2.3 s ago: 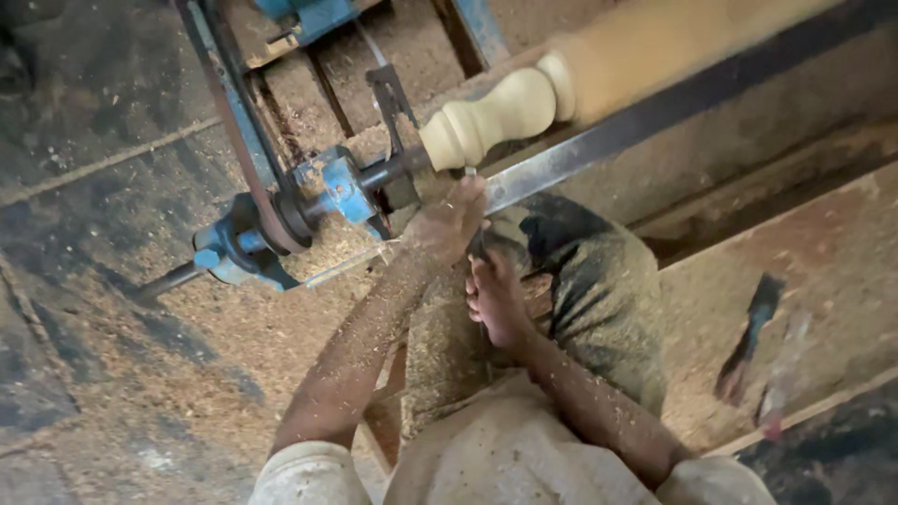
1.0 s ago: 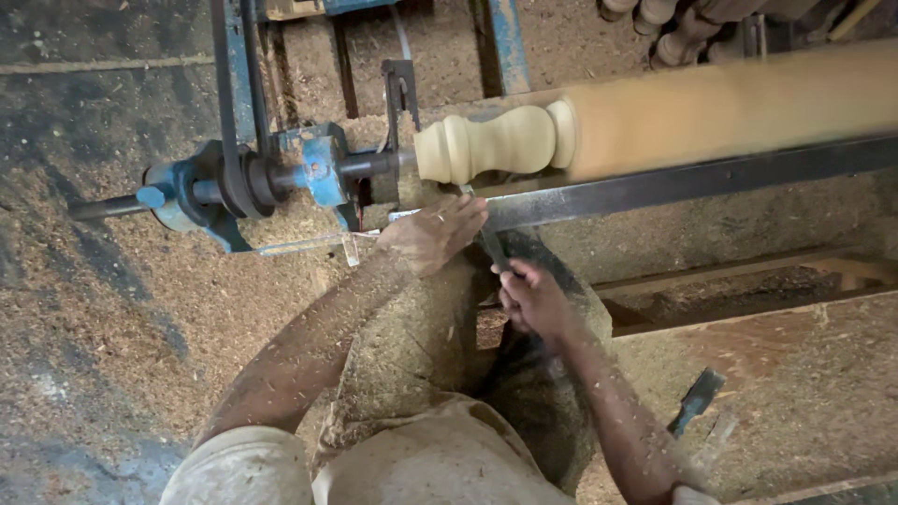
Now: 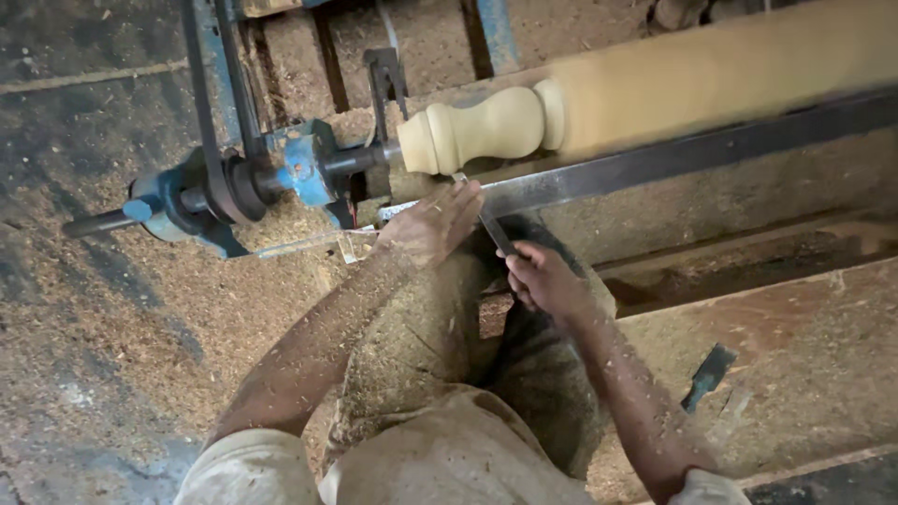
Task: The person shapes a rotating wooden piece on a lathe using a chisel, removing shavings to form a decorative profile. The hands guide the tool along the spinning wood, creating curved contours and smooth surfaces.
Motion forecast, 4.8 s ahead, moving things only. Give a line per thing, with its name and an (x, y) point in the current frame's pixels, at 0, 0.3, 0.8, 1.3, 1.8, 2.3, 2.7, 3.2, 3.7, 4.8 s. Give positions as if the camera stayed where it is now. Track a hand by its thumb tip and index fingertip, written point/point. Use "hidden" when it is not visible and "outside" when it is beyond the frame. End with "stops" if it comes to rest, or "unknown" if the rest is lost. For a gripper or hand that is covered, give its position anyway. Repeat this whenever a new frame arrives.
narrow flat steel chisel: (505, 248) (518, 245) (519, 242) (519, 247) (649, 334) (631, 415) (633, 396) stops
long dark steel gouge: hidden hidden hidden hidden hidden (573, 373) (598, 357) (547, 279) (500, 260) (500, 262)
left hand: (450, 237)/(477, 202) (456, 237)/(482, 200) (452, 236)/(482, 199) (459, 240)/(483, 208) (451, 158)/(441, 100) (441, 156)/(422, 99) (442, 124)/(426, 76) (468, 245)/(496, 217) (452, 228)/(483, 195) (455, 224)/(485, 187)
right hand: (510, 261)/(499, 261) (523, 256)/(511, 256) (520, 253)/(514, 259) (518, 253)/(512, 261) (637, 348)/(645, 329) (605, 418)/(625, 404) (593, 396)/(594, 380) (560, 347)/(557, 321) (514, 296)/(509, 260) (510, 292)/(507, 259)

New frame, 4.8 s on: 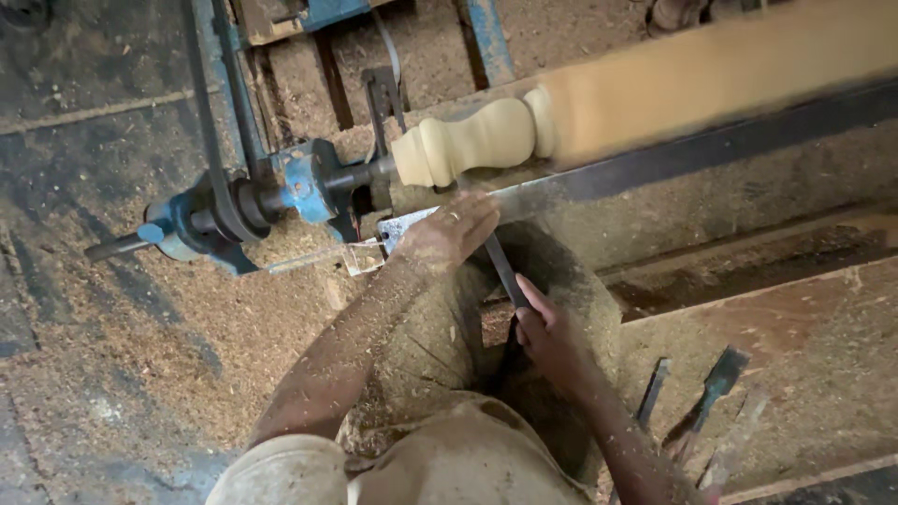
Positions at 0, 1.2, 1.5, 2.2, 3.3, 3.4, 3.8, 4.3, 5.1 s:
long dark steel gouge: (511, 283) (487, 282) (492, 285) (518, 286) (490, 291) stops
left hand: (465, 248)/(492, 211) (463, 242)/(490, 210) (459, 243)/(489, 213) (464, 242)/(491, 208) (460, 244)/(480, 217) stops
right hand: (522, 313)/(517, 279) (488, 320)/(491, 290) (494, 317)/(497, 287) (525, 307)/(523, 271) (493, 319)/(492, 287) stops

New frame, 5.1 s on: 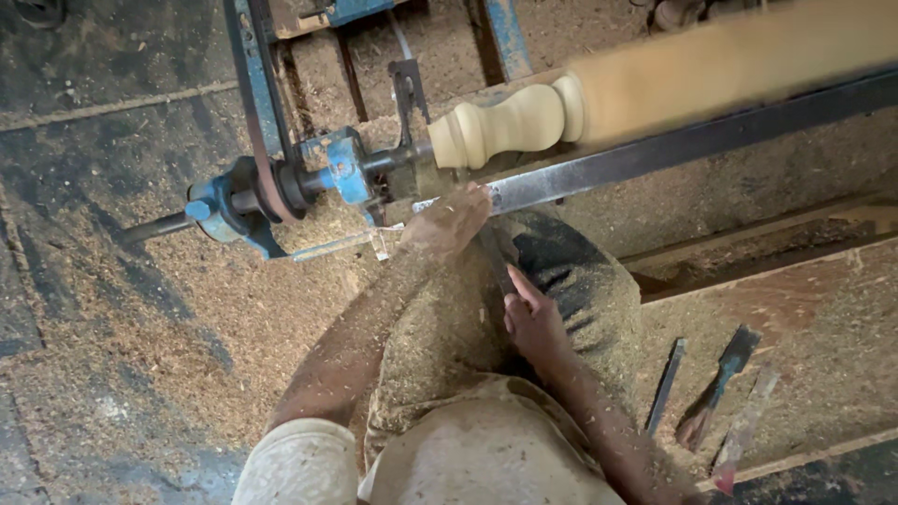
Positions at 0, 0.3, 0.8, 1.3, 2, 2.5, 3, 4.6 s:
long dark steel gouge: (502, 275) (504, 272) (504, 268) (508, 263) (486, 279) (497, 275) (506, 267) (608, 379)
left hand: (465, 227)/(482, 203) (461, 232)/(480, 203) (457, 226)/(478, 196) (458, 225)/(476, 200) (455, 240)/(479, 211) (465, 231)/(476, 202) (465, 233)/(476, 201) (552, 340)/(544, 303)
right hand: (508, 300)/(506, 269) (510, 297)/(507, 265) (513, 291)/(509, 259) (519, 286)/(513, 252) (488, 308)/(492, 275) (499, 302)/(500, 270) (515, 291)/(508, 259) (608, 416)/(595, 420)

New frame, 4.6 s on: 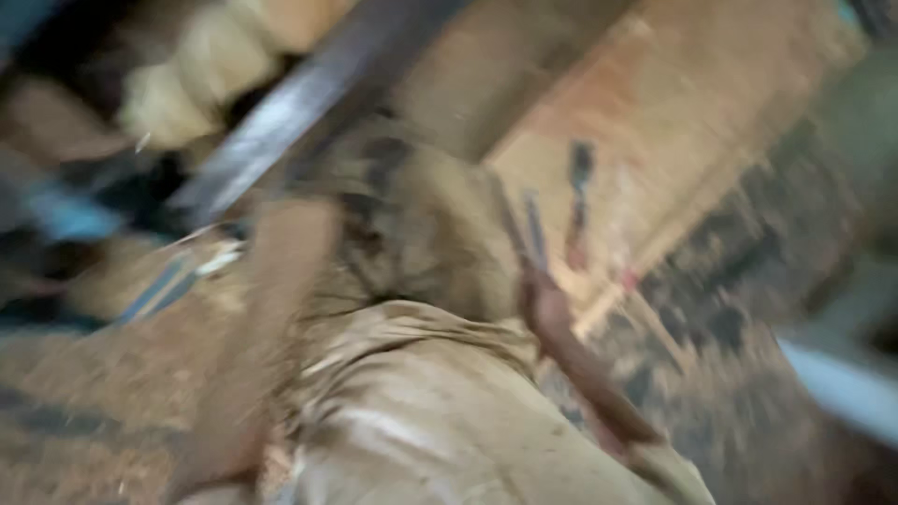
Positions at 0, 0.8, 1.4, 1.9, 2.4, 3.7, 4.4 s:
narrow flat steel chisel: (537, 236) (565, 253) (286, 243) (273, 236) (275, 236) (327, 186) (336, 195)
left hand: (386, 241)/(378, 211) (232, 315)/(215, 298) (254, 212)/(248, 174) (257, 194)/(239, 165) (256, 196)/(235, 165) (276, 192)/(272, 139) (289, 195)/(275, 152)
right hand: (529, 278)/(524, 288) (556, 257)/(562, 253) (291, 246)/(286, 235) (273, 241)/(270, 214) (274, 243)/(273, 217) (323, 188)/(315, 179) (322, 200)/(320, 207)

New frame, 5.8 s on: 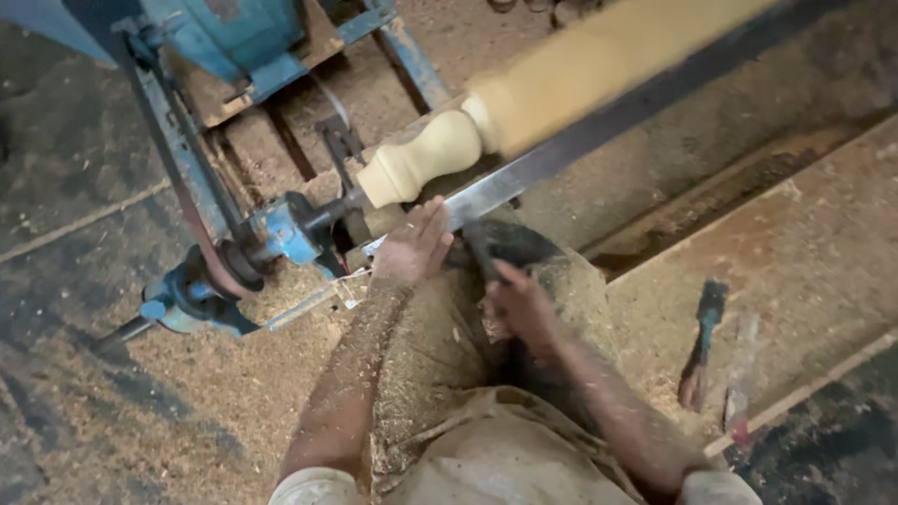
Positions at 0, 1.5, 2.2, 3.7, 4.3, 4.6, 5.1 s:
narrow flat steel chisel: (490, 275) (628, 325) hidden hidden hidden hidden hidden
wide chisel with wooden handle: (703, 345) (714, 325) (563, 214) (525, 238) (506, 248) (497, 255) (504, 250)
left hand: (447, 234)/(441, 207) (407, 325)/(402, 322) (491, 247)/(515, 205) (507, 231)/(497, 203) (499, 225)/(489, 196) stops
right hand: (499, 286)/(497, 265) (681, 366)/(690, 361) (591, 258)/(596, 245) (533, 301)/(546, 281) (506, 311)/(517, 283) (487, 313)/(501, 289) (500, 307)/(511, 275)

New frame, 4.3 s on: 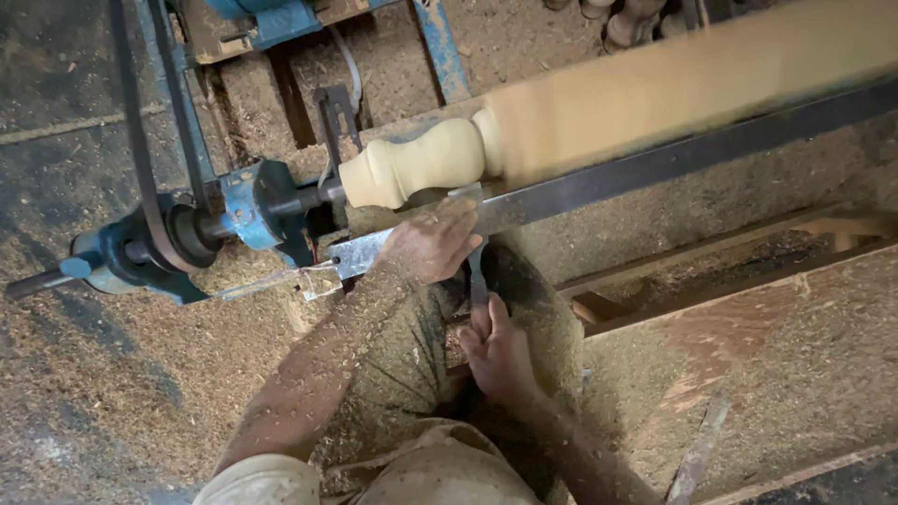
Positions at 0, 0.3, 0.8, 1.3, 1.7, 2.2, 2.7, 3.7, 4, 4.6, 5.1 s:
wide chisel with wooden handle: (476, 269) (466, 274) (472, 270) (508, 259) (528, 247) (534, 238) (517, 252) (479, 259) (468, 262) (454, 269) (652, 370)
left hand: (475, 241)/(471, 209) (472, 236)/(465, 208) (471, 238)/(467, 209) (478, 256)/(485, 215) (473, 261)/(493, 217) (476, 259)/(494, 214) (480, 249)/(481, 206) (476, 228)/(470, 195) (473, 224)/(467, 191) (467, 213)/(461, 194) (340, 327)/(339, 323)
right hand: (466, 330)/(483, 302) (445, 329)/(465, 307) (460, 324)/(478, 293) (520, 312)/(536, 271) (561, 293)/(563, 257) (572, 285)/(562, 239) (528, 308)/(539, 260) (467, 319)/(492, 281) (447, 318)/(475, 280) (436, 312)/(468, 277) (623, 403)/(638, 394)

